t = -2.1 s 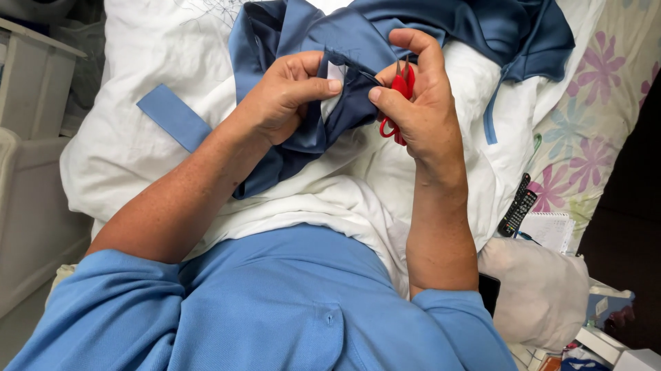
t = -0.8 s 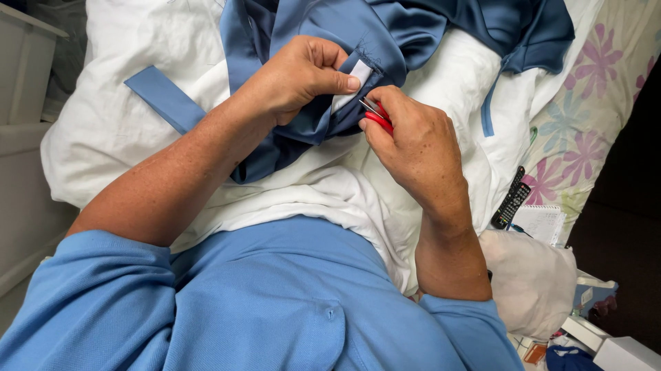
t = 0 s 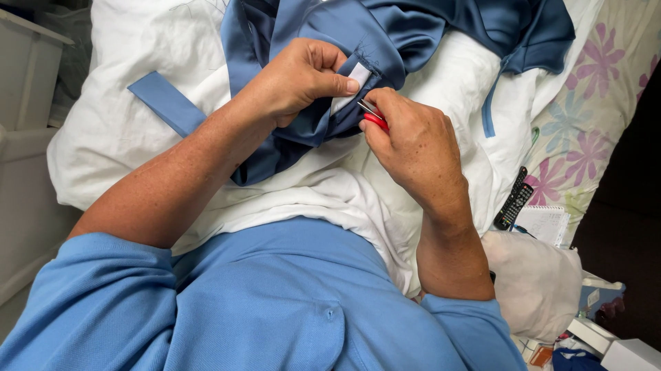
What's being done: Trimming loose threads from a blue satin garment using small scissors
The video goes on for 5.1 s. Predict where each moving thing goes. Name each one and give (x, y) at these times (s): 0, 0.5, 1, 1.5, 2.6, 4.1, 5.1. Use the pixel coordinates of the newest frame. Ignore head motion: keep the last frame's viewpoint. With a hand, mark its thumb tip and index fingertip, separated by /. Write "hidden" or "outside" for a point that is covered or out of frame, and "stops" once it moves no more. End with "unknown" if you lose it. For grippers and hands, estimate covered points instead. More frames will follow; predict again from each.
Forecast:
small red scissors: (375, 117) (375, 116) (369, 115) (383, 122) (375, 119) (410, 112) (393, 116)
left hand: (362, 87)/(344, 89) (364, 85)/(347, 91) (367, 86)/(342, 90) (367, 83)/(347, 86) (369, 83)/(350, 87) (366, 85)/(348, 86) (344, 97)/(349, 83)
right hand: (370, 122)/(375, 115) (367, 123)/(376, 107) (373, 121)/(381, 57) (376, 124)/(383, 112) (374, 120)/(380, 115) (385, 110)/(398, 97) (369, 109)/(385, 115)

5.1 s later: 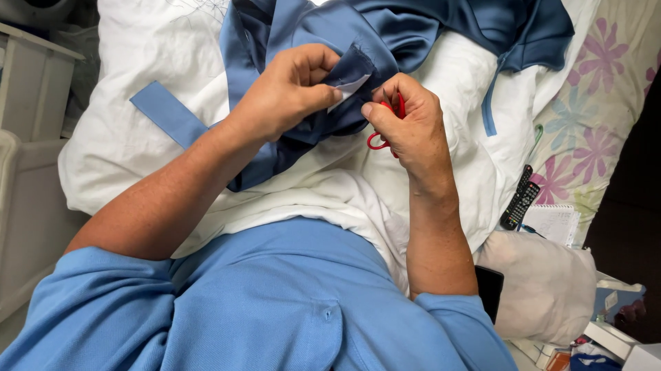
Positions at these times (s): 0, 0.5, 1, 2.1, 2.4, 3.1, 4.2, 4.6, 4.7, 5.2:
small red scissors: (390, 113) (391, 112) (391, 118) (378, 116) (376, 116) (375, 117) (374, 117) (394, 108) (407, 108) (390, 120)
left hand: (340, 95)/(346, 81) (351, 83)/(340, 73) (351, 78)/(343, 59) (350, 76)/(346, 58) (348, 77)/(344, 60) (349, 80)/(344, 61) (346, 84)/(343, 64) (345, 83)/(340, 62) (347, 81)/(341, 59) (351, 81)/(352, 59)
right hand: (367, 107)/(382, 112) (369, 105)/(384, 114) (367, 109)/(375, 111) (367, 117)/(370, 107) (366, 120)/(370, 107) (365, 119)/(369, 106) (360, 119)/(371, 98) (376, 110)/(390, 88) (385, 106)/(396, 89) (365, 109)/(376, 106)

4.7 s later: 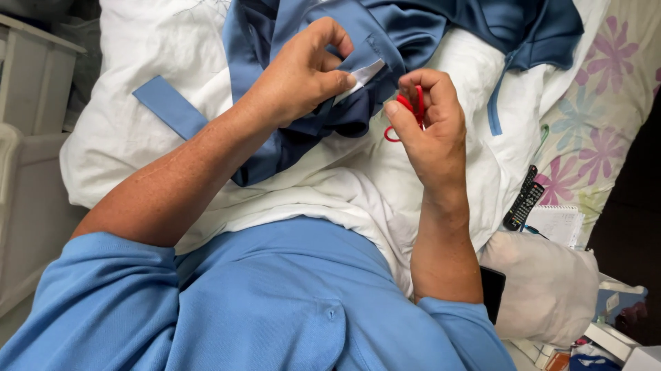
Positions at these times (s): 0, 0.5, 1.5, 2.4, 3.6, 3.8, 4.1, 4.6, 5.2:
small red scissors: (410, 107) (392, 119) (377, 115) stops
left hand: (349, 79)/(344, 57) (353, 80)/(354, 57) (354, 80)/(340, 75) stops
right hand: (387, 105)/(399, 88) (368, 107)/(379, 105) (369, 116)/(371, 109) stops

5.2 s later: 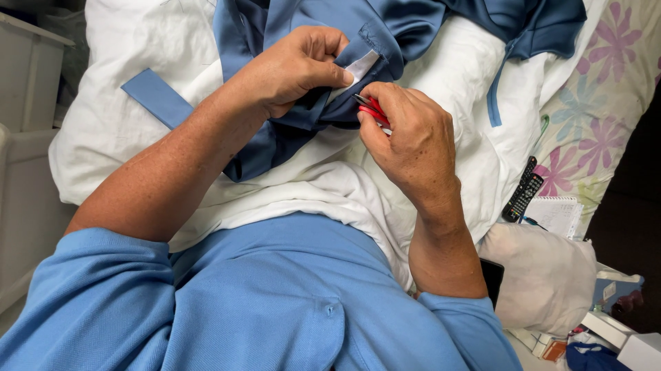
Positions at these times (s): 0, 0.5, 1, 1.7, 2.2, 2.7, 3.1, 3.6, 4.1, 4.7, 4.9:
small red scissors: (374, 110) (374, 109) (373, 110) (374, 111) (374, 111) (410, 101) (394, 110) (400, 103) (397, 109) (392, 121) (393, 122)
left hand: (354, 78)/(341, 71) (354, 78)/(342, 72) (353, 78)/(341, 72) (354, 79)/(346, 73) (357, 81)/(344, 75) (355, 80)/(343, 74) (345, 91)/(349, 67) (338, 90)/(348, 74) (342, 86)/(343, 65) (346, 92)/(353, 83) (345, 93)/(352, 84)
right hand: (367, 110)/(367, 103) (368, 111)/(367, 103) (368, 110)/(367, 103) (365, 109)/(365, 102) (362, 109)/(362, 106) (392, 98)/(398, 88) (368, 99)/(380, 63) (376, 93)/(385, 65) (374, 105)/(390, 65) (366, 114)/(392, 76) (365, 116)/(392, 75)

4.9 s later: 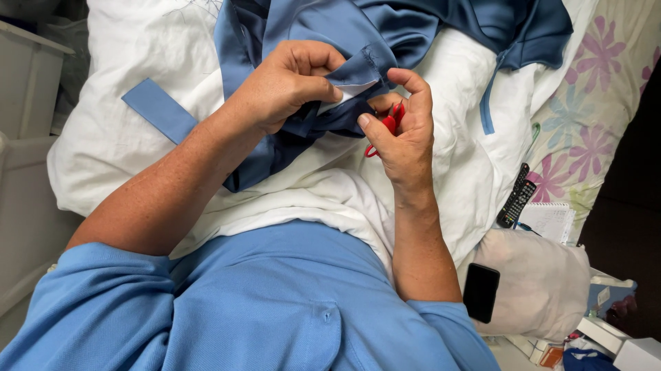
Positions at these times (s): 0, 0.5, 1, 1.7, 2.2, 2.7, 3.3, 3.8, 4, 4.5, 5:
small red scissors: (390, 124) (395, 118) (396, 124) (373, 137) (373, 140) (373, 138) (377, 138) (381, 140) (384, 140) (386, 141) (390, 141)
left hand: (342, 95)/(349, 87) (343, 94)/(349, 86) (345, 85)/(332, 78) (325, 92)/(343, 74) (327, 88)/(339, 78) (338, 91)/(345, 77) (339, 93)/(336, 78) (336, 92)/(341, 76) (332, 91)/(336, 75) (333, 88)/(344, 63) (346, 94)/(342, 80)
right hand: (363, 118)/(390, 78) (370, 112)/(391, 76) (368, 106)/(380, 101) (354, 105)/(362, 105) (352, 105)/(354, 105) (356, 106)/(359, 110) (356, 103)/(362, 107) (358, 108)/(367, 107) (362, 102)/(363, 102) (368, 98)/(373, 100) (369, 108)/(373, 103)

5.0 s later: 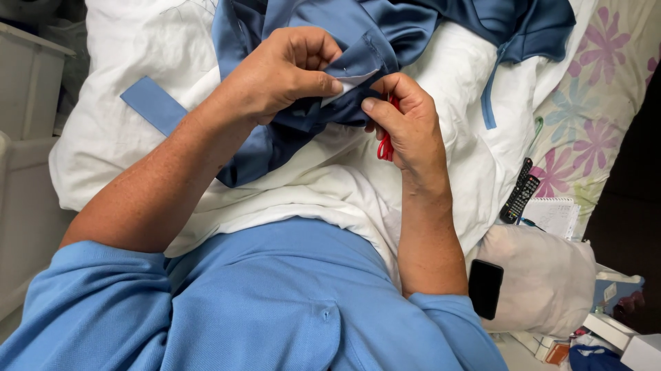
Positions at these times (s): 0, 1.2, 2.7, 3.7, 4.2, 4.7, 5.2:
blue satin garment: (362, 31) (369, 36) (340, 55) (335, 54) (336, 52) (339, 53) (339, 56)
small red scissors: (388, 134) (374, 133) (359, 156) (391, 149) (375, 123) (371, 148) (387, 158)
left hand: (343, 87)/(338, 73) (333, 82)/(320, 72) (324, 139)/(340, 110) (329, 121)/(319, 110) (327, 115)/(311, 90) (322, 108)/(308, 91) (317, 108)/(304, 90)
right hand: (367, 100)/(370, 96) (364, 112)/(363, 116) (372, 112)/(371, 96) (362, 136)/(358, 130) (345, 113)/(349, 120) (343, 111)/(346, 117) (346, 155)/(357, 125)

